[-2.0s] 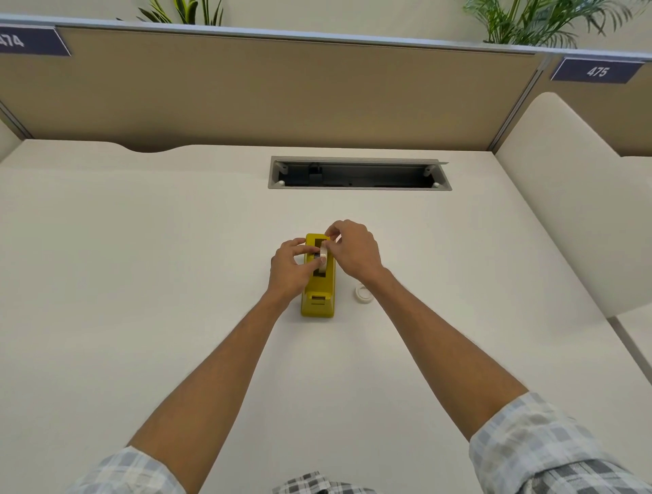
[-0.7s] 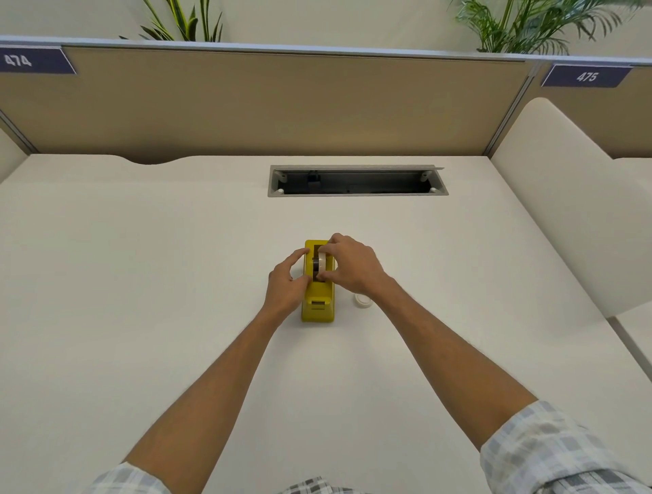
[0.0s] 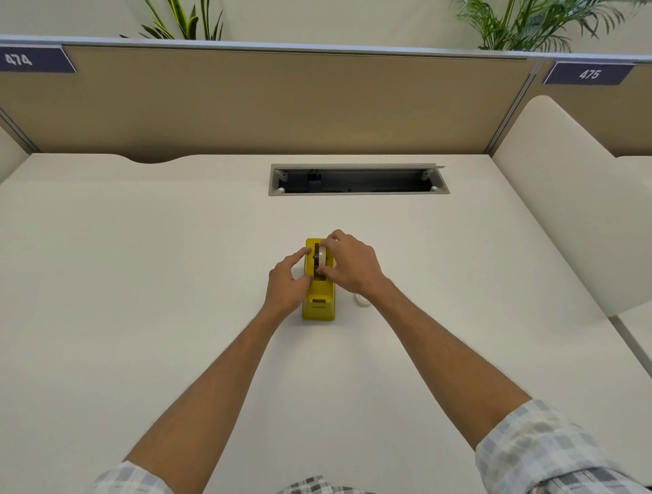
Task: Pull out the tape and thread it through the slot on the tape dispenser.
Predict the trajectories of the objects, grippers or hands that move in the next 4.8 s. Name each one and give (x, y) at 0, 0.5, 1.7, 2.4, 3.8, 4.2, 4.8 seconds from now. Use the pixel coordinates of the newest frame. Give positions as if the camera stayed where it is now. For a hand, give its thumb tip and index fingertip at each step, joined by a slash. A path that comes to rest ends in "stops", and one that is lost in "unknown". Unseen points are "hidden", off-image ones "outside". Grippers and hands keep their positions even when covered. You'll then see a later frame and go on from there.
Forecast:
clear tape roll on black spool: (322, 258) (322, 257) (332, 250) (340, 273) (330, 256) (321, 257) (323, 257)
left hand: (307, 274)/(309, 246) (309, 272)/(313, 247) (338, 253)/(344, 244) (341, 273)/(341, 234) (325, 256)/(329, 247) (317, 257)/(320, 248) (317, 256)/(322, 247)
right hand: (314, 267)/(320, 243) (319, 267)/(321, 245) (323, 267)/(333, 237) (339, 279)/(339, 260) (323, 265)/(327, 244) (331, 261)/(326, 248) (330, 260)/(328, 248)

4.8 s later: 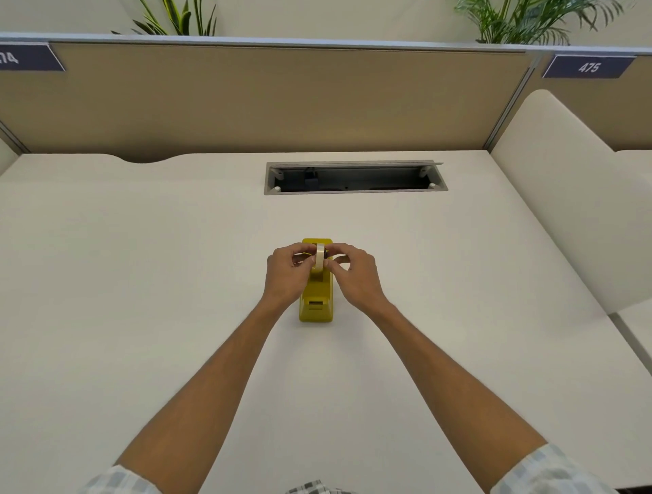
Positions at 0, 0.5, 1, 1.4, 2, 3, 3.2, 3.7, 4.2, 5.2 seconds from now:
left hand: (313, 257)/(318, 248) (308, 258)/(313, 245) (308, 260)/(313, 249) (310, 266)/(314, 257) (317, 263)/(315, 245) (323, 267)/(319, 250) stops
right hand: (327, 261)/(325, 249) (323, 258)/(320, 251) (323, 262)/(321, 253) (324, 263)/(321, 256) (321, 263)/(322, 258) (318, 257)/(322, 262) stops

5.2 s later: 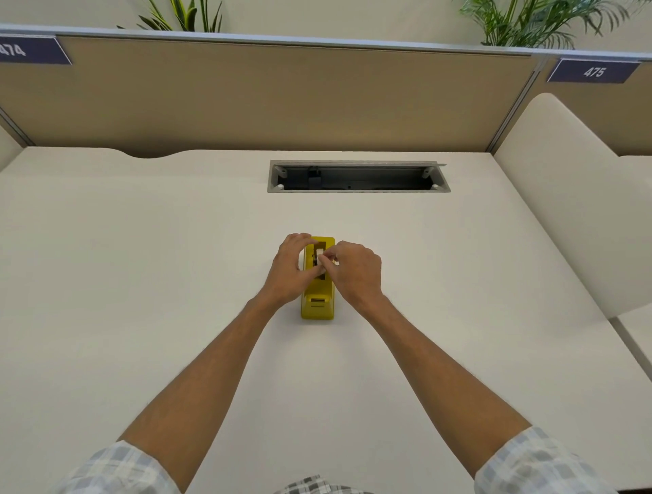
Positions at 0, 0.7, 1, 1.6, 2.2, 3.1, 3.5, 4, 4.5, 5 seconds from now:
right hand: (325, 251)/(326, 262) (326, 250)/(326, 258) (325, 249)/(326, 256) (327, 251)/(327, 258) (325, 255)/(328, 261) (325, 248)/(329, 254) (326, 250)/(325, 254) (328, 245)/(331, 246) (327, 250)/(330, 247) (326, 241)/(327, 237)

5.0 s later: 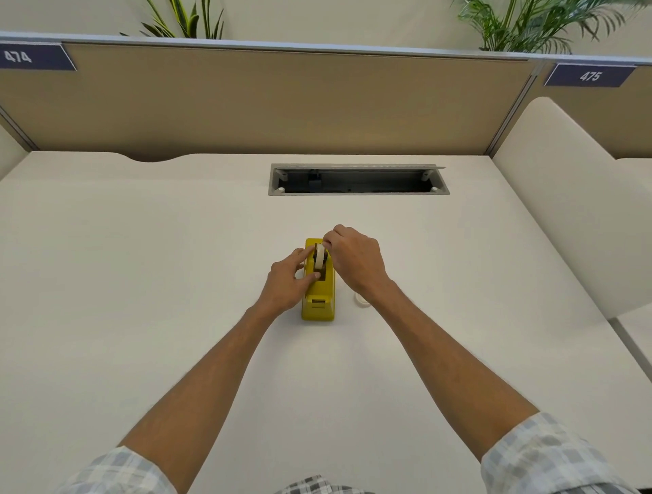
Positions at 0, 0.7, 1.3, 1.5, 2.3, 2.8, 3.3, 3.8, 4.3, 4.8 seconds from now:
right hand: (326, 243)/(327, 239) (326, 251)/(326, 250) (328, 278)/(327, 278) (327, 278)/(327, 279) (329, 269)/(330, 271) (329, 270)/(329, 274) (329, 288)/(327, 286) (331, 297)/(329, 291) (336, 296)/(332, 294) (337, 303)/(331, 304)

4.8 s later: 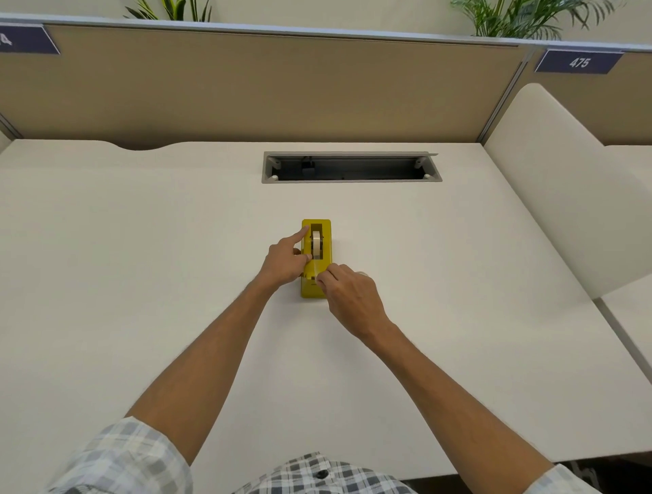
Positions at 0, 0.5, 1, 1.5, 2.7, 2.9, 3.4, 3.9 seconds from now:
left hand: (309, 255)/(306, 225) (309, 255)/(305, 225) (311, 257)/(296, 228) (316, 279)/(315, 273) (319, 283)/(316, 273) (318, 283)/(315, 273) (321, 282)/(317, 272) (306, 248)/(290, 215)
right hand: (332, 287)/(327, 288) (331, 291)/(328, 292) (328, 290)/(328, 293) (326, 288)/(326, 288) (322, 282)/(328, 273) (323, 282)/(328, 273) (325, 282)/(329, 271) (325, 256)/(348, 214)

